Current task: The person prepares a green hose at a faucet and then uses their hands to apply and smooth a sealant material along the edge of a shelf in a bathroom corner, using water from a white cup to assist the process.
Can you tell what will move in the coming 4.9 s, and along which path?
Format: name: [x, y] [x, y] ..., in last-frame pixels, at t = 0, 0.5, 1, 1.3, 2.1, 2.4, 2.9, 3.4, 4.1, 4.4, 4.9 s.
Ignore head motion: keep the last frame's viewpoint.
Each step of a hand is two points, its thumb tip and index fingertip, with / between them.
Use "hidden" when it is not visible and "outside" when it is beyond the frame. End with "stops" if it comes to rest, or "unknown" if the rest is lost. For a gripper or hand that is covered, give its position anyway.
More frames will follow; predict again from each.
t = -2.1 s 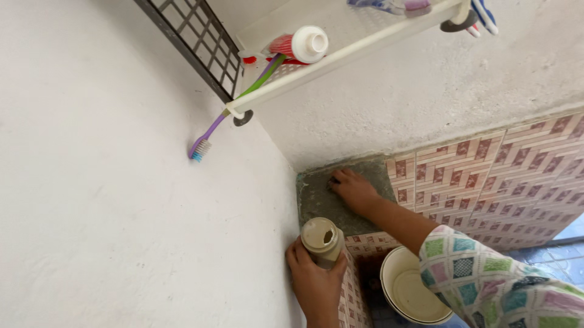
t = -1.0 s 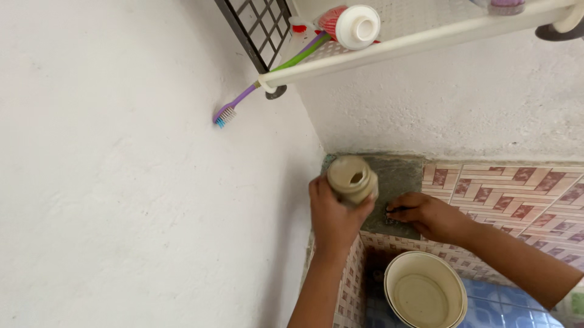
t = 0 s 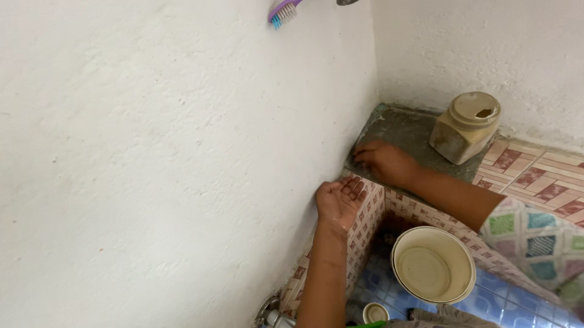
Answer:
small dark scrubber: [354, 157] [350, 160] [361, 151] [359, 160] [363, 162] [399, 186] [359, 160] [373, 144] [362, 174] [394, 159] [396, 175]
left hand: [337, 182]/[347, 178] [342, 178]/[354, 173] [337, 184]/[351, 173] [348, 189]/[348, 170] [362, 217]/[353, 178] [362, 215]/[354, 173] [363, 214]/[352, 171] [362, 215]/[353, 171] [361, 216]/[354, 174] stops
right hand: [369, 161]/[358, 156] [361, 168]/[354, 161] [372, 158]/[361, 149] [369, 165]/[362, 158] [376, 170]/[362, 160] [417, 197]/[398, 186] [377, 168]/[359, 160] [386, 150]/[371, 143] [380, 184]/[365, 177] [402, 168]/[391, 158] [408, 186]/[396, 172]

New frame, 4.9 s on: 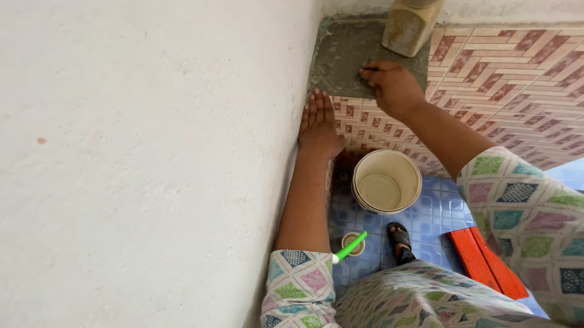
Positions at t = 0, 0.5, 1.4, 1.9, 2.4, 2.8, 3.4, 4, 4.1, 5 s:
small dark scrubber: [364, 75] [366, 76] [369, 74] [381, 89] [413, 84] [413, 82] [411, 77] [380, 92] [397, 83] [408, 77]
left hand: [340, 136]/[323, 92] [343, 138]/[323, 94] [348, 137]/[325, 93] [347, 138]/[326, 94] [350, 138]/[328, 93] stops
right hand: [378, 82]/[363, 72] [383, 84]/[366, 72] [385, 83]/[369, 71] [396, 100]/[378, 89] [425, 90]/[410, 82] [423, 88]/[408, 78] [421, 89]/[405, 77] [405, 101]/[388, 89] [409, 94]/[391, 83] [414, 90]/[405, 80]

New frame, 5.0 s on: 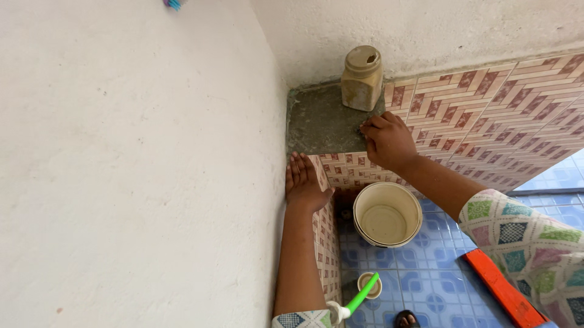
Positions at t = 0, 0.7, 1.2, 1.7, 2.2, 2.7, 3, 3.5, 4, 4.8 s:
small dark scrubber: [363, 129] [360, 134] [359, 132] [347, 142] [341, 126] [321, 148] [309, 109] [292, 151] [292, 150] [363, 139]
left hand: [333, 188]/[302, 154] [337, 188]/[305, 155] [336, 190]/[304, 156] [336, 188]/[303, 154] [335, 190]/[304, 156] [322, 166]/[308, 144] [322, 174]/[306, 152] [323, 181]/[309, 166] [317, 162]/[314, 166] [332, 183]/[326, 151]
right hand: [371, 140]/[361, 132] [366, 134]/[357, 129] [361, 132]/[359, 131] [362, 150]/[346, 142] [350, 130]/[336, 124] [324, 156]/[316, 148] [314, 115]/[306, 112] [307, 156]/[298, 155] [307, 155]/[298, 150] [377, 146]/[364, 141]

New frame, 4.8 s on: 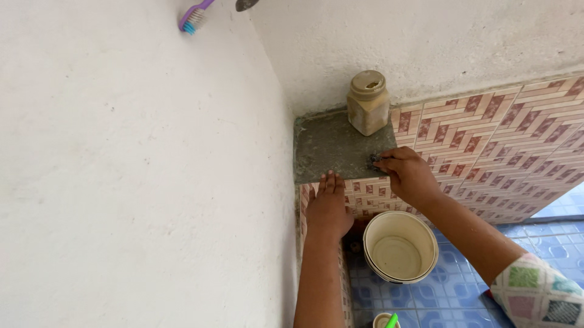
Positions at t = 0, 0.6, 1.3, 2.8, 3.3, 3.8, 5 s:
small dark scrubber: [375, 162] [394, 162] [378, 179] [334, 164] [326, 172] [299, 130] [304, 147]
left hand: [344, 208]/[336, 175] [340, 201]/[326, 172] [334, 178]/[323, 158] [337, 203]/[324, 172] [347, 203]/[325, 181] [363, 210]/[324, 190] [340, 202]/[308, 173]
right hand: [390, 170]/[377, 164] [400, 169]/[389, 163] [391, 190]/[379, 181] [351, 170]/[334, 159] [335, 181]/[325, 173] [307, 137]/[301, 130] [309, 154]/[304, 150]

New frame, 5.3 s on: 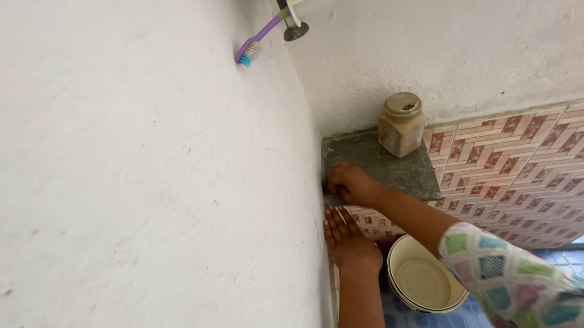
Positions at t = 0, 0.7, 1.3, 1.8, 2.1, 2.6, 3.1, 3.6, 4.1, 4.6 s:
beige plastic jar with holed lid: [401, 125] [401, 125] [401, 125] [401, 125] [401, 125] [401, 125] [401, 125] [359, 131] [333, 149] [333, 149]
small dark scrubber: [328, 187] [326, 199] [346, 187] [332, 182] [372, 176] [392, 189] [442, 145] [399, 144] [383, 140] [379, 135]
left hand: [374, 237]/[339, 205] [379, 241]/[339, 209] [377, 233]/[340, 200] [377, 235]/[343, 198] [377, 237]/[349, 198] stops
right hand: [337, 188]/[332, 187] [336, 199]/[333, 199] [357, 190]/[347, 189] [344, 187]/[333, 183] [380, 180]/[369, 175] [405, 195]/[392, 190] [447, 143]/[441, 140] [400, 150]/[391, 141] [386, 147]/[374, 141] [384, 138]/[374, 133]

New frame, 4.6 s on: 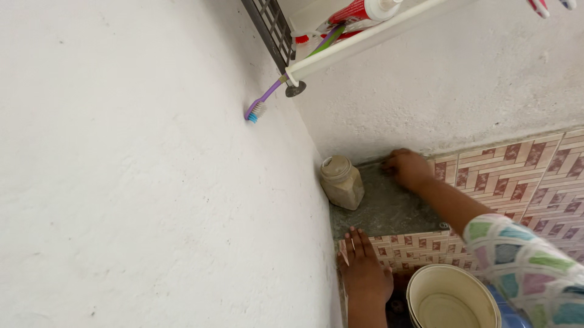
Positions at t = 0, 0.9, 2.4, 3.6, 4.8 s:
small dark scrubber: [388, 169] [375, 212] [480, 274] outside hidden
left hand: [388, 268]/[357, 230] [390, 270]/[361, 230] [404, 276]/[386, 234] outside outside
right hand: [392, 172]/[383, 167] [388, 215]/[378, 211] [495, 279]/[481, 269] outside outside

